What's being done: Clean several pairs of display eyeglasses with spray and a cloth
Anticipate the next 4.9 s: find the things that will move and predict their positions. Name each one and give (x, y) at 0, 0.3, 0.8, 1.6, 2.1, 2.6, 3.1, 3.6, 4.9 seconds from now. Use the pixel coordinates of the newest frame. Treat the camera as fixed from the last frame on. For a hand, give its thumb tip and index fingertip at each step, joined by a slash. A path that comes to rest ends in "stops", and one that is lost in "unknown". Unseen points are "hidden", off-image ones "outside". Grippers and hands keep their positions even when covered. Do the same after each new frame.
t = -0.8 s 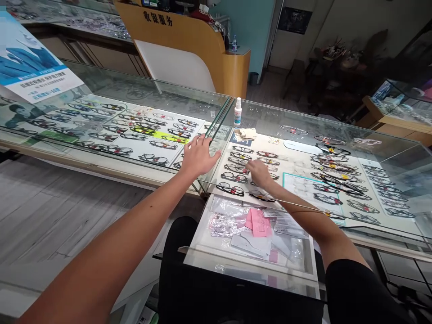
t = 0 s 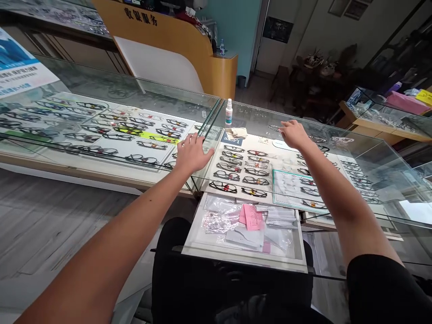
clear pinkish eyeglasses: (282, 129) (278, 130) (255, 182) (257, 168) (256, 147) (253, 150) (252, 149) (258, 146) (258, 146)
left hand: (212, 148)/(204, 139) (212, 149)/(204, 139) (214, 147)/(201, 137) (214, 137)/(190, 126) (212, 133)/(189, 124) (211, 132)/(188, 124) (213, 132)/(190, 124) (214, 130)/(189, 122) (328, 175)/(325, 169)
right hand: (281, 132)/(277, 132) (279, 134)/(278, 135) (256, 191)/(242, 189) (255, 167)/(256, 160) (254, 148)/(255, 147) (251, 147)/(252, 153) (248, 151)/(250, 151) (250, 208)/(242, 214) (362, 184)/(363, 178)

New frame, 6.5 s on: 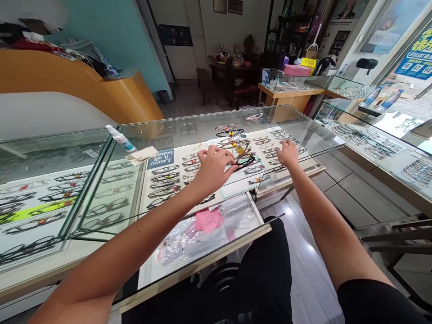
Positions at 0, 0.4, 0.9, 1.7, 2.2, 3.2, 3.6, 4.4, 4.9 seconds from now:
bunch of black eyeglasses with tags: (242, 162) (252, 194) (238, 186) (235, 184) stops
bunch of thin eyeglasses with tags: (234, 144) (234, 144) (234, 144) (234, 144) (234, 144) (238, 141) (239, 141) (245, 200) (226, 161)
left hand: (237, 165)/(234, 169) (249, 205)/(243, 209) (235, 188)/(234, 190) (238, 182)/(234, 180) (240, 180)/(236, 175) (237, 143)/(232, 144) (236, 144)/(233, 146) (244, 205)/(241, 209) (227, 170)/(228, 172)

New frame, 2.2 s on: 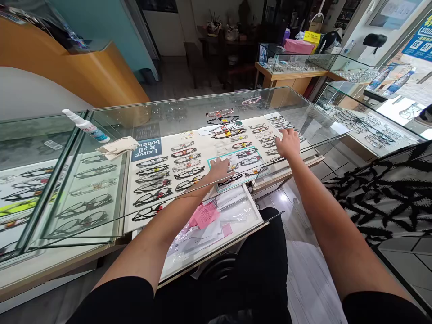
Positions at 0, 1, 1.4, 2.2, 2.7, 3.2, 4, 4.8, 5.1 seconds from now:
bunch of thin eyeglasses with tags: (228, 131) (232, 129) (233, 129) (241, 195) (220, 152) (222, 153) (220, 148) stops
left hand: (235, 172)/(230, 167) (231, 132)/(226, 133) (230, 133)/(227, 135) (239, 201)/(237, 205) (221, 162)/(222, 164) (223, 160)/(224, 163) (217, 151)/(218, 147) (251, 226)/(239, 231) (242, 147)/(235, 152)

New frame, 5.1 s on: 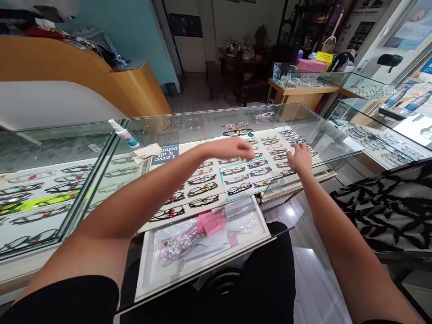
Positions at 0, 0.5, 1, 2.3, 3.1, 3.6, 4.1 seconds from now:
bunch of black and pink eyeglasses: (237, 130) (238, 128) (241, 133) (230, 158) (229, 151) stops
left hand: (256, 159)/(248, 163) (240, 132)/(232, 132) (242, 140)/(235, 137) (228, 161)/(228, 164) (229, 153)/(228, 156) (222, 146)/(226, 143) (224, 148)/(227, 145)

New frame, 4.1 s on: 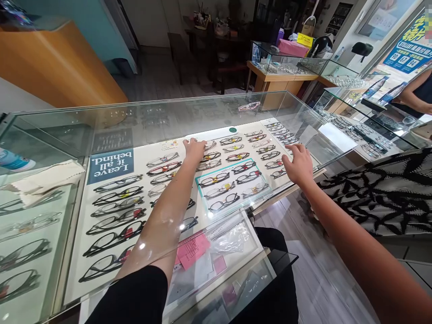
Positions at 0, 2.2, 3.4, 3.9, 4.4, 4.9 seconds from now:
beige cleaning cloth: (46, 183) (46, 183) (46, 183) (46, 183) (46, 183) (42, 201)
hinged glass cabinet flap: (216, 297) (198, 316) (204, 228) stops
bunch of black and pink eyeglasses: (207, 148) (207, 158) stops
left hand: (201, 150)/(206, 146) outside unknown
right hand: (284, 154)/(283, 148) (291, 156)/(301, 149) (287, 166)/(287, 150) (290, 168)/(294, 153) (286, 163)/(294, 157) (40, 223)/(46, 193)

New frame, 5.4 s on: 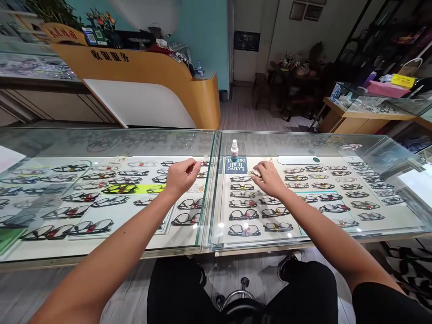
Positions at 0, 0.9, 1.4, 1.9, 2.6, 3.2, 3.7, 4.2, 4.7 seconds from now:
white drawer with pink papers: hidden hidden hidden hidden hidden (126, 285) (155, 317) stops
hinged glass cabinet flap: (101, 248) (101, 248) (101, 248) (101, 248) (101, 248) (101, 248) (101, 248) outside outside
left hand: (199, 163)/(193, 173) (199, 162)/(191, 174) (206, 296)/(197, 307) (246, 296)/(240, 278) (226, 260)/(223, 255) (191, 245)/(188, 248) (180, 292)/(180, 293) outside (186, 255)/(180, 256)

